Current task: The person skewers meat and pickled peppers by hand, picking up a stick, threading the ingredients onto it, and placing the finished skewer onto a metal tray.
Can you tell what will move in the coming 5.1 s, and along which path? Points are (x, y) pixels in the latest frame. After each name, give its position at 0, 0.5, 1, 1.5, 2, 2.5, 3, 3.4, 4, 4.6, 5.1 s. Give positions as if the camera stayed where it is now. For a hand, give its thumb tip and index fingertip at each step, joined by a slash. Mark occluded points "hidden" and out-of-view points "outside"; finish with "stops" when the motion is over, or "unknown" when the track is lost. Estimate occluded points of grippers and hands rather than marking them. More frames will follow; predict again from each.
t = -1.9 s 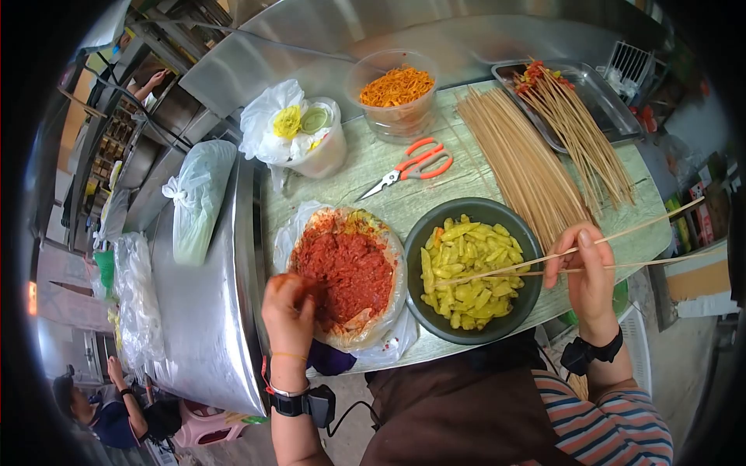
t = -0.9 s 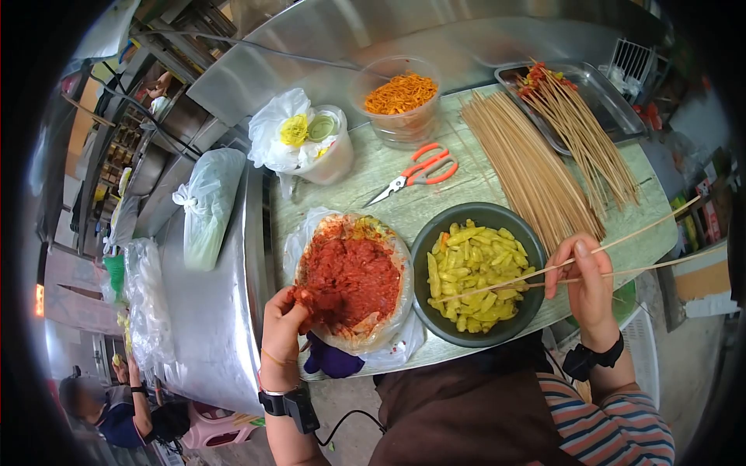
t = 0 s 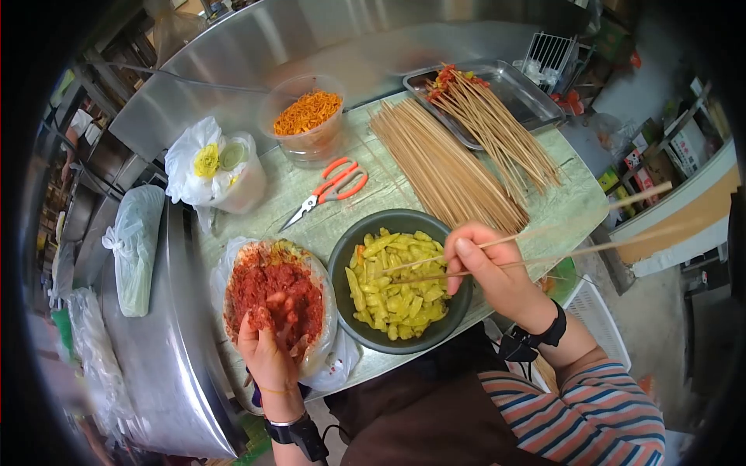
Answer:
pair of bamboo skewers: (513, 250) (479, 244) (464, 244) (415, 258) (395, 253) (374, 210) (358, 207) (357, 197) (388, 343) (376, 372) (316, 369)
piece of red marinated meat: (268, 315) (277, 312) (280, 317) (288, 323) (286, 316) (286, 312) (281, 312) (282, 314) (274, 315) (265, 314) (264, 305)
yellow-green pickled pepper: hidden hidden (362, 303) (268, 315) (275, 309) (279, 307) hidden hidden hidden hidden hidden
left hand: (263, 313)/(267, 301) (277, 309)/(279, 297) (280, 311)/(286, 304) (294, 317)/(281, 296) (287, 318)/(279, 298) (291, 316)/(286, 299) (286, 318)/(279, 293) (280, 316)/(284, 298) (265, 324)/(262, 299) (268, 324)/(261, 303) (266, 312)/(260, 293)
right hand: (460, 245)/(449, 258) (395, 270)/(397, 288) (390, 261)/(389, 286) (351, 256)/(338, 285) (363, 240)/(348, 270) (340, 207)/(332, 238) (321, 212)/(321, 245) (316, 214)/(318, 246) (327, 339)/(326, 335) (319, 363)/(313, 356) (277, 365)/(283, 353)

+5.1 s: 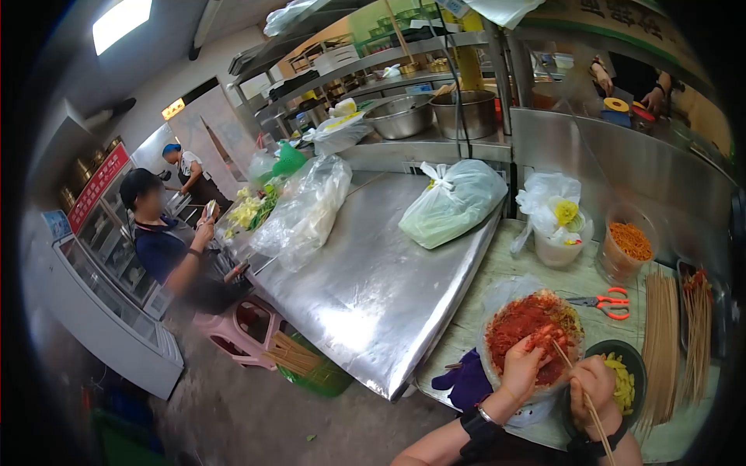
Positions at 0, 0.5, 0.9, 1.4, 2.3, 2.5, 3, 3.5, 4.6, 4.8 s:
pair of bamboo skewers: (586, 398) (590, 420) (656, 390) (699, 334) hidden hidden hidden hidden hidden hidden
pair of bamboo skewers: hidden hidden hidden hidden hidden hidden hidden hidden (675, 372) (657, 399)
bundle of meat and pepper skewers: (698, 326) (698, 326) (698, 326) (698, 326) (701, 326) (702, 323) (714, 328) (713, 337) stops
piece of red marinated meat: (545, 338) (550, 339) (616, 333) (697, 287) hidden hidden hidden hidden hidden hidden
left hand: (543, 344)/(549, 329) (547, 348)/(552, 335) (537, 334)/(537, 314) (551, 342)/(546, 320) (559, 351)/(558, 329) (556, 348)/(558, 328) (562, 351)/(561, 328) (539, 344)/(541, 327) (540, 337)/(542, 319) (525, 344)/(527, 328)
right hand: (569, 379)/(571, 376) (561, 362)/(559, 359) (658, 388)/(650, 385) (708, 329)/(703, 323) (696, 385)/(712, 364) (704, 384)/(713, 367) unknown

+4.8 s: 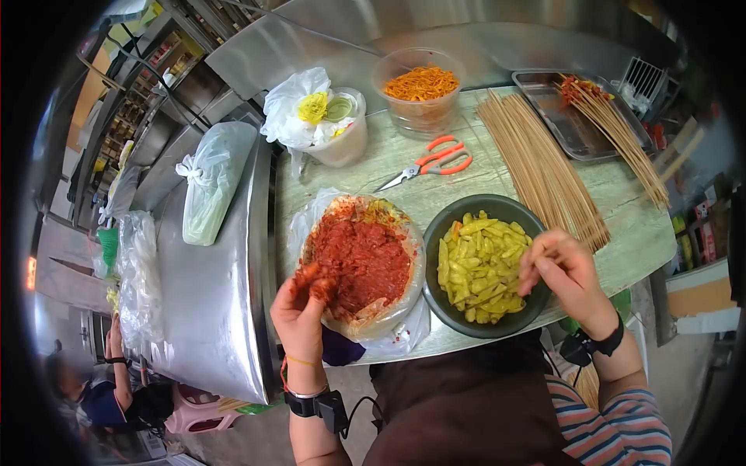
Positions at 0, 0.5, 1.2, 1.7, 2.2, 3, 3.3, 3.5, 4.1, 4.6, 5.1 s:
pair of bamboo skewers: (559, 259) (573, 260) (551, 262) (556, 264) (554, 263) (545, 263) (537, 267) (539, 269) (535, 274) (545, 281) (541, 295)
piece of red marinated meat: hidden hidden hidden hidden hidden hidden hidden (329, 276) (335, 267) stops
left hand: (320, 287)/(313, 268) (339, 294)/(334, 283) (355, 283)/(352, 279) (346, 288)/(344, 278) (332, 286)/(330, 275) (352, 282)/(350, 275) (353, 284)/(343, 278) (344, 282)/(333, 269) (339, 268)/(336, 255) stops
right hand: (542, 257)/(536, 258) (592, 233)/(569, 250) (558, 237)/(539, 251) (561, 240)/(541, 255) (559, 240)/(539, 255) (557, 242)/(541, 255) (559, 242)/(543, 257) (557, 241)/(542, 257) (560, 241)/(545, 255) (560, 246)/(540, 256) (564, 257)/(540, 273)

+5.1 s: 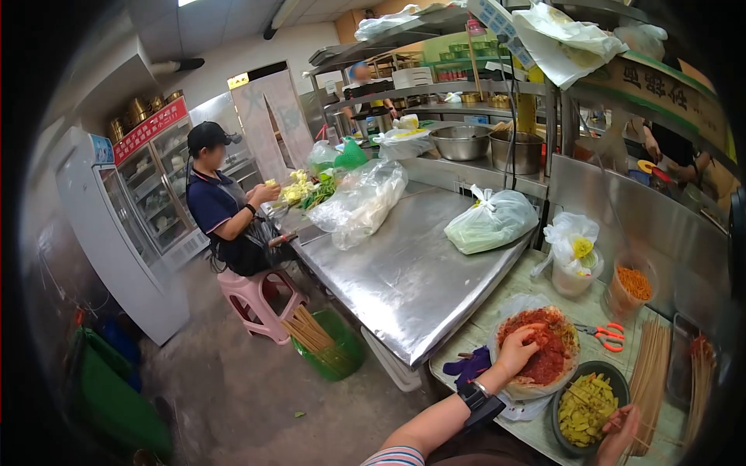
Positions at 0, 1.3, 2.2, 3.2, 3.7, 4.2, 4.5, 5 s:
pair of bamboo skewers: (615, 424) (618, 424) (618, 414) (616, 420) (665, 416) (670, 428) (661, 428) (644, 391)
piece of red marinated meat: (540, 338) (543, 344) (542, 352) (545, 352) (552, 352) (553, 351) (555, 352) (557, 356)
yellow-green pickled pepper: hidden hidden hidden hidden hidden hidden (627, 402) (598, 346)
left hand: (540, 338)/(543, 331) (548, 348)/(551, 342) (544, 355)/(548, 347) (547, 352)/(551, 349) (553, 347)/(555, 347) (553, 350)/(555, 347) (555, 350)/(556, 348) (552, 342)/(560, 347)
right hand: (639, 407)/(624, 411) (640, 413)/(626, 415) (640, 406)/(626, 406) (636, 410)/(623, 412) (676, 405)/(662, 406) (668, 410)/(655, 416) (662, 414)/(648, 422) (651, 378)/(633, 383)

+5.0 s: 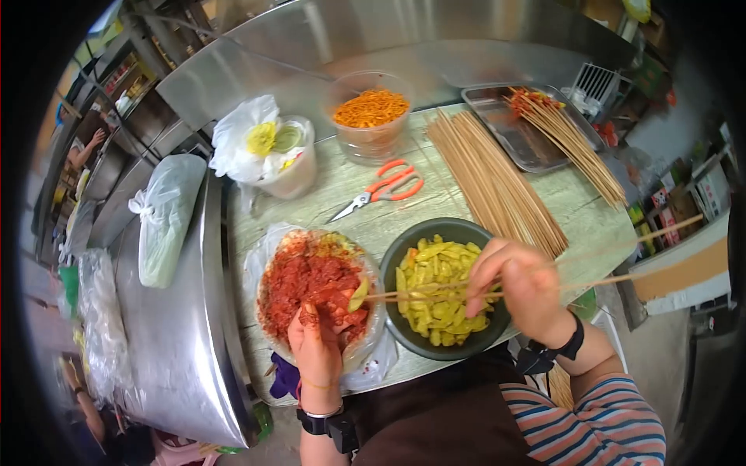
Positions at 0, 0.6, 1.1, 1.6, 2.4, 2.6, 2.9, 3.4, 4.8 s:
pair of bamboo skewers: (519, 287) (473, 294) (457, 221) (461, 210) (470, 258) (451, 280) (454, 331) (431, 389) (578, 145)
piece of red marinated meat: (333, 312) (326, 308) (334, 307) (333, 307) (311, 300) (306, 301) (306, 301) (299, 302) (533, 100)
yellow-green pickled pepper: (359, 295) (332, 292) (346, 297) (343, 295) hidden hidden hidden hidden hidden
left hand: (308, 308)/(325, 297) (332, 307)/(326, 290) (341, 311)/(338, 293) (338, 312)/(336, 290) (305, 313)/(300, 291) (303, 312)/(298, 292) (304, 312)/(298, 291) (298, 312)/(289, 294) (313, 317)/(298, 293)
right hand: (516, 261)/(485, 281) (473, 279)/(449, 294) (450, 194)/(434, 225) (442, 189)/(429, 218) (472, 228)/(442, 256) (459, 255)/(431, 277) (438, 313)/(416, 317) (390, 381)/(380, 373) (589, 126)/(579, 122)

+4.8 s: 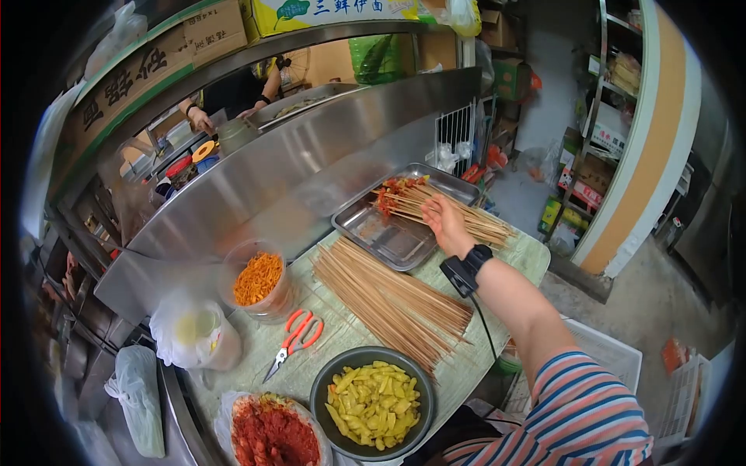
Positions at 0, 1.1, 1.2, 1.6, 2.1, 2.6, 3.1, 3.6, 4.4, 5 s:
pair of bamboo skewers: hidden hidden hidden (383, 289) (431, 350) (411, 386) (414, 382) (417, 381) (430, 366) (441, 352)
piece of red marinated meat: hidden hidden hidden hidden hidden hidden hidden (264, 438) (259, 443) (280, 448)
left hand: (264, 460)/(250, 446) (262, 464)/(251, 451) (263, 463)/(252, 450) outside/(256, 457) (264, 460)/(254, 447) (251, 459)/(244, 451) (295, 435)/(291, 424) (273, 443)/(264, 433) (265, 444)/(261, 437) (281, 448)/(273, 436)
right hand: (442, 196)/(433, 197) (393, 285)/(401, 286) (390, 278)/(398, 280) (384, 322)/(382, 325) (395, 409)/(396, 413) (401, 373)/(388, 388) (409, 369)/(397, 384) (408, 370)/(397, 385) unknown

